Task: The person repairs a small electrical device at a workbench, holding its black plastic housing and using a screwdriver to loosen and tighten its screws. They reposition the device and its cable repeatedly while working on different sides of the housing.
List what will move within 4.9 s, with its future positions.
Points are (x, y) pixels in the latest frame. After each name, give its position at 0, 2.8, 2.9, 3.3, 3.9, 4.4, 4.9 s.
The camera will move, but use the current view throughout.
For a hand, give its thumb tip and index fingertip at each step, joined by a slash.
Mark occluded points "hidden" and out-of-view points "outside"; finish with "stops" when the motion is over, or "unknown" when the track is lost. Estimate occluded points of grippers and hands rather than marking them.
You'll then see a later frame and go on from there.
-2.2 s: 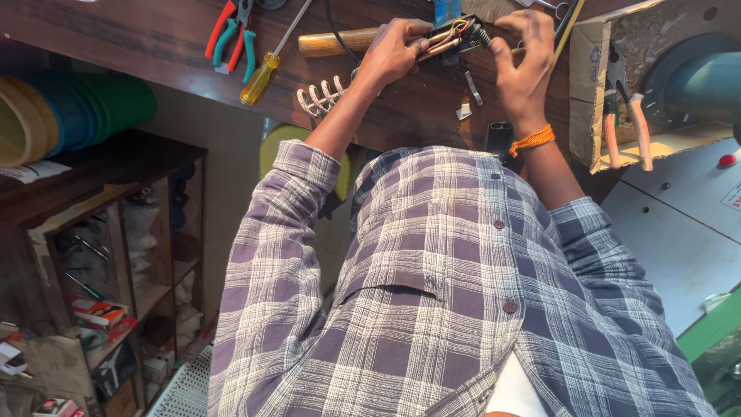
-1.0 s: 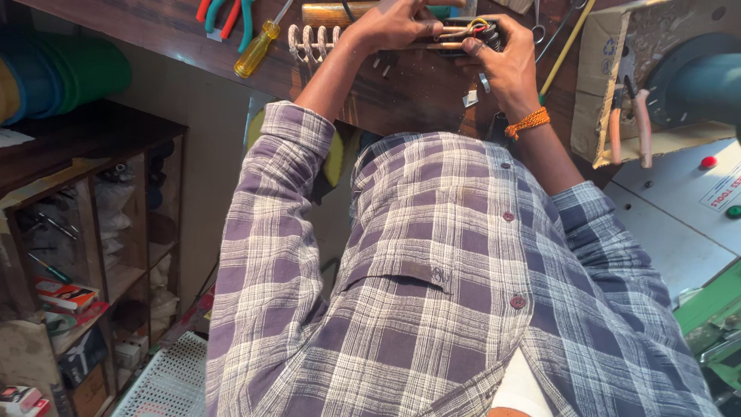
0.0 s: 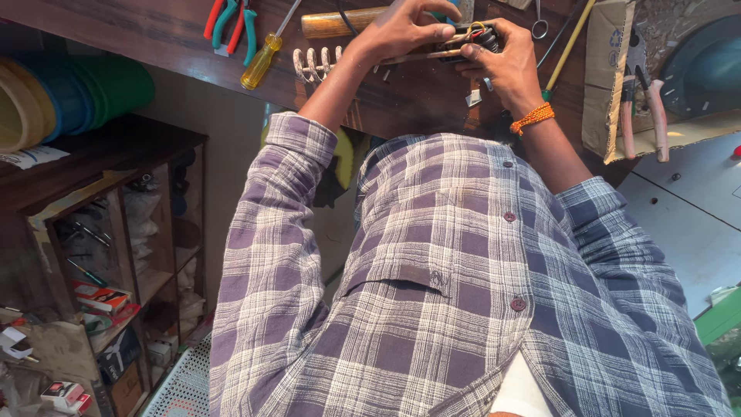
immersion heater with metal coil and black housing: (421, 54) (440, 42) (439, 42) (441, 41) (437, 44) (439, 48) (444, 46)
right hand: (465, 46)/(470, 36) (473, 27)/(479, 36) (472, 28)/(480, 38) (473, 29)/(484, 29) (473, 25)/(482, 15) (478, 26)/(485, 19) (478, 27)/(484, 25)

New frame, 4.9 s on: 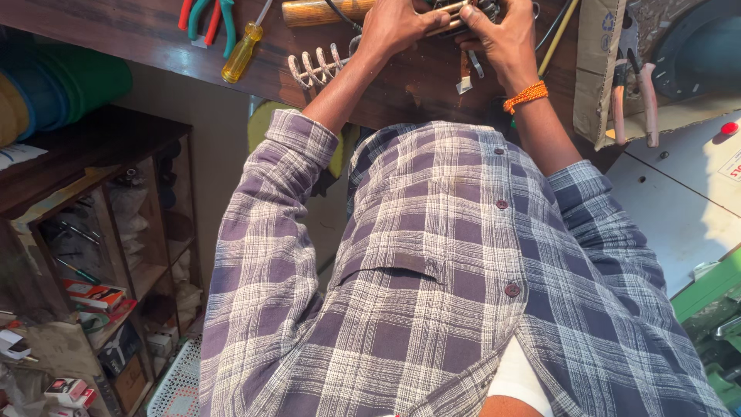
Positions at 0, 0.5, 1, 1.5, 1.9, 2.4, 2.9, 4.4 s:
immersion heater with metal coil and black housing: (433, 29) (425, 34) (434, 28) (435, 28) (425, 31) (435, 30) (436, 24) (442, 14)

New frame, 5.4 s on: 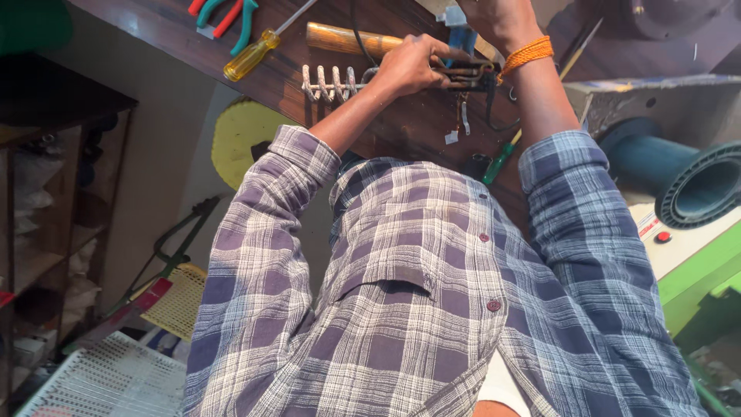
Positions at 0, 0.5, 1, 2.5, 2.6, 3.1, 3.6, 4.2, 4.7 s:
immersion heater with metal coil and black housing: (446, 76) (444, 82) (449, 80) (452, 77) (455, 76) (441, 76) (382, 83) stops
left hand: (446, 85)/(468, 51) (455, 90)/(473, 54) (464, 82)/(456, 68) unknown

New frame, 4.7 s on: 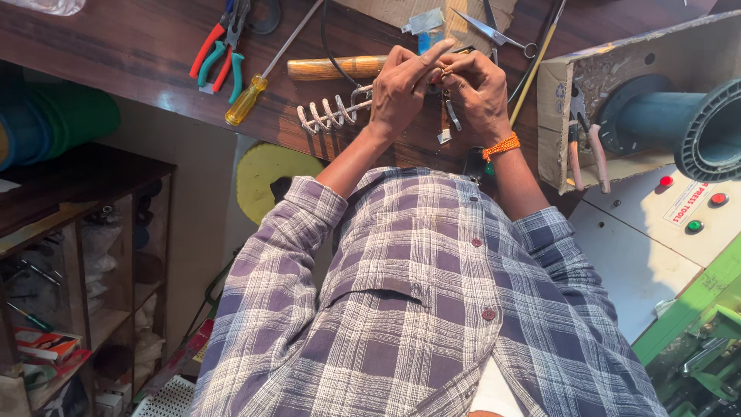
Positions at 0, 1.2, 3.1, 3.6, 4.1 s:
left hand: (434, 70)/(448, 36) (439, 78)/(443, 69) (449, 97)/(444, 73) (455, 95)/(445, 75) (451, 95)/(444, 67)
right hand: (447, 76)/(449, 72) (442, 79)/(451, 74) (469, 86)/(470, 75) (475, 84)/(475, 75) (466, 78)/(491, 52)

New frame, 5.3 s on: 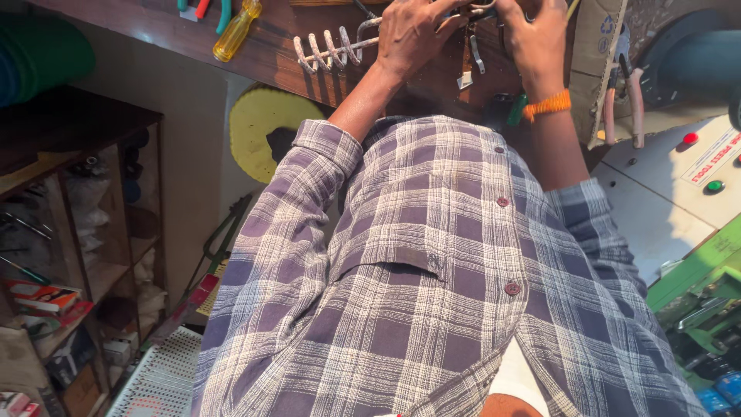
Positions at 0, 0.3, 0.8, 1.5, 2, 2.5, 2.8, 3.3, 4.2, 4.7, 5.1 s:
immersion heater with metal coil and black housing: (376, 39) (372, 39) (362, 36) (367, 32) (372, 29) stops
green-handled screwdriver with yellow shaft: (571, 12) (571, 12) (571, 12) (593, 70) (634, 154) (622, 132) (632, 77) (616, 50) (618, 72) (612, 75) (570, 91)
left hand: (466, 20)/outside (458, 23)/outside (445, 23)/outside (454, 21)/outside (459, 17)/outside (459, 16)/outside (459, 14)/outside (466, 14)/outside (462, 17)/outside stops
right hand: (503, 7)/outside (534, 75)/(536, 68) (667, 112)/(665, 108) (565, 123)/(590, 106) (709, 150)/(705, 138) (718, 156)/(702, 136) (719, 118)/(705, 106) (717, 67)/(713, 53) (700, 81)/(709, 83) (684, 92)/(738, 91) (562, 96)/(608, 105)

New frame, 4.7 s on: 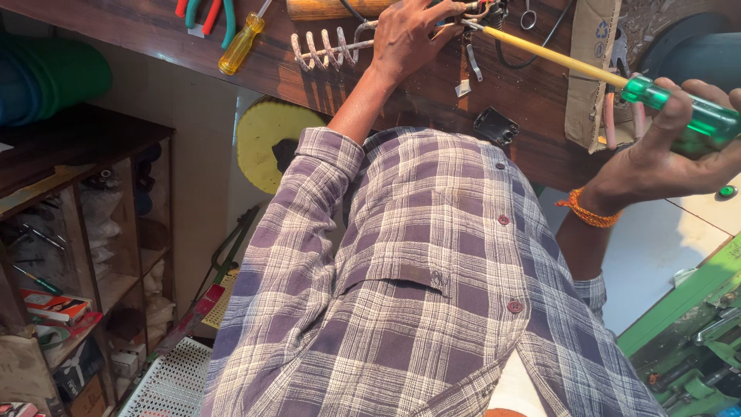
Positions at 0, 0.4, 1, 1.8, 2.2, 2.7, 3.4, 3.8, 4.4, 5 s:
green-handled screwdriver with yellow shaft: (602, 75) (540, 76) (543, 41) (565, 46) (553, 71) (562, 77) (563, 79) (570, 74) (580, 80) (587, 98)
right hand: (681, 93)/(738, 92) (555, 99)/(599, 105) (554, 66)/(608, 20) (574, 58)/(635, 29) (565, 85)/(606, 89) (575, 94)/(620, 95) (576, 93)/(615, 98) (594, 91)/(647, 92) (602, 101)/(657, 105) (607, 126)/(667, 135)

